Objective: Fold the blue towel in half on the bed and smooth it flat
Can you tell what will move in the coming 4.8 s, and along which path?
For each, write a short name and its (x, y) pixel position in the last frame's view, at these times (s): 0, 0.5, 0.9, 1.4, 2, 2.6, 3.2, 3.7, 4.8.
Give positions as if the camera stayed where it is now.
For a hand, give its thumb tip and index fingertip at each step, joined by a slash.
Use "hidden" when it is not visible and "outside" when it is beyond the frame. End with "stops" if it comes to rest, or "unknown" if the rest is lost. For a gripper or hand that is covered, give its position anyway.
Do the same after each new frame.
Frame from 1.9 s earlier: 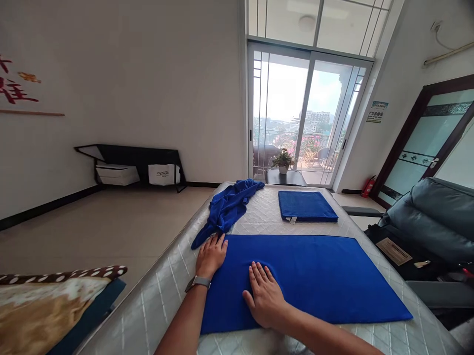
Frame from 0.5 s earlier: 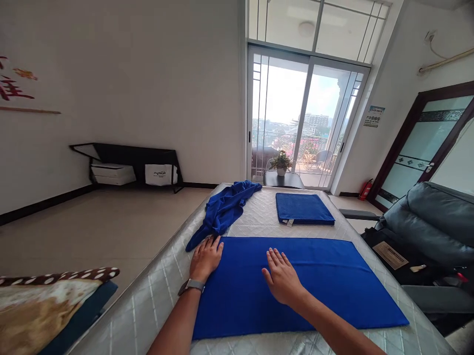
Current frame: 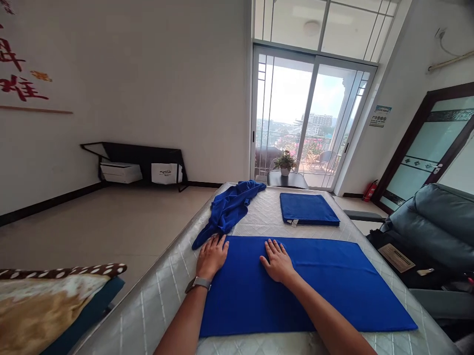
blue towel: (301, 279) (301, 279) (301, 279) (301, 279) (301, 279) (301, 279) (301, 279) (301, 279) (291, 277)
left hand: (226, 245)/(225, 236) (225, 246)/(224, 237) (224, 246)/(224, 237) (226, 245)/(225, 236) (227, 244)/(225, 236) (223, 247)/(224, 237) (222, 247)/(222, 237) (224, 245)/(222, 237) (401, 333)/(396, 335)
right hand: (262, 256)/(266, 243) (338, 254)/(336, 244) (350, 254)/(352, 245) (338, 249)/(337, 239) (239, 259)/(244, 244) (332, 249)/(332, 240) (350, 249)/(350, 242) (355, 248)/(353, 242) (358, 244)/(355, 246)

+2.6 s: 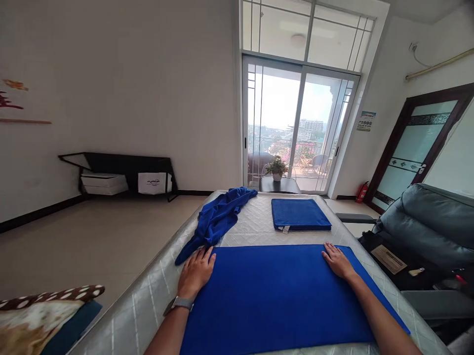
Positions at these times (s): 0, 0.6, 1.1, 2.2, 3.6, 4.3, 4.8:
blue towel: (286, 293) (286, 293) (286, 293) (282, 287) (280, 290) (243, 296) (242, 294)
left hand: (210, 260)/(211, 248) (208, 260)/(209, 249) (211, 257)/(209, 248) (394, 338)/(390, 341) (373, 312)/(368, 306) unknown
right hand: (323, 254)/(324, 245) (342, 253)/(341, 246) (347, 251)/(345, 245) (349, 247)/(347, 249) (338, 229)/(337, 232) (222, 241)/(217, 241) (217, 250)/(214, 248)

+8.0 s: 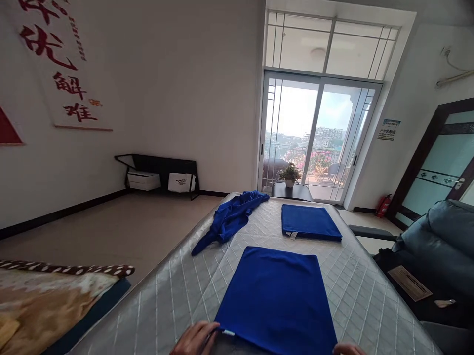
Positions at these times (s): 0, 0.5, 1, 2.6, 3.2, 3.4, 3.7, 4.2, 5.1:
blue towel: hidden (279, 294) (293, 319) (286, 289) (283, 294) stops

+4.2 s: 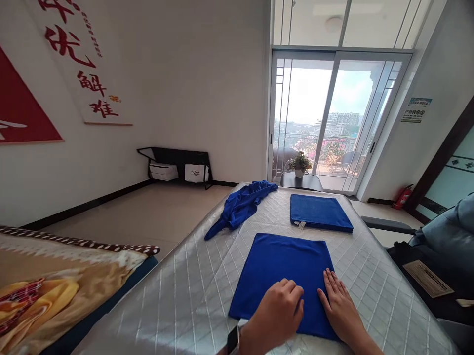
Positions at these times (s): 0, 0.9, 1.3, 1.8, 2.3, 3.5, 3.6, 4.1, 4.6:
left hand: (301, 301)/(305, 299) (257, 297)/(249, 270) (258, 297)/(250, 271) (290, 278)/(280, 257) (312, 271)/(302, 250) (268, 255)/(258, 242) (268, 255)/(257, 242) (268, 250)/(255, 239) (329, 258)/(323, 244)
right hand: (319, 292)/(323, 273) (320, 290)/(323, 272) (318, 276)/(321, 261) (315, 262)/(319, 250) (316, 264)/(317, 252) (314, 252)/(317, 242) (314, 252)/(318, 242) (315, 252)/(319, 242) (319, 258)/(316, 244)

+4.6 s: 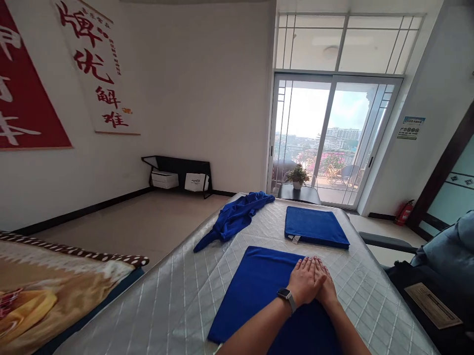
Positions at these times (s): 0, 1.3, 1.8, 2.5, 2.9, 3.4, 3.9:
left hand: (321, 278)/(316, 262) (260, 256)/(254, 246) (260, 257)/(255, 246) (260, 257)/(255, 246) (260, 258)/(256, 247) (257, 257)/(253, 246) (253, 257)/(251, 247)

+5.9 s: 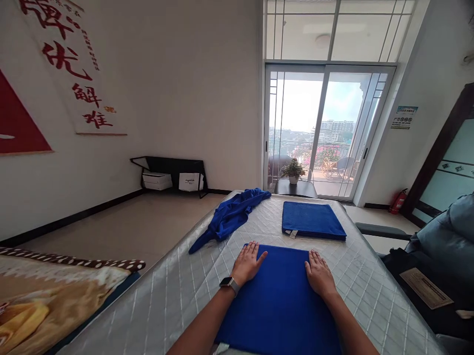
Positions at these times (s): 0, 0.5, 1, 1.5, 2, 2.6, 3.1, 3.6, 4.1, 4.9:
left hand: (267, 255)/(259, 244) (261, 255)/(256, 243) (257, 254)/(251, 243) (257, 254)/(251, 243) (256, 254)/(251, 243) (270, 248)/(260, 240) (308, 265)/(302, 253) (267, 256)/(260, 245) (262, 256)/(256, 244) (261, 255)/(254, 244)

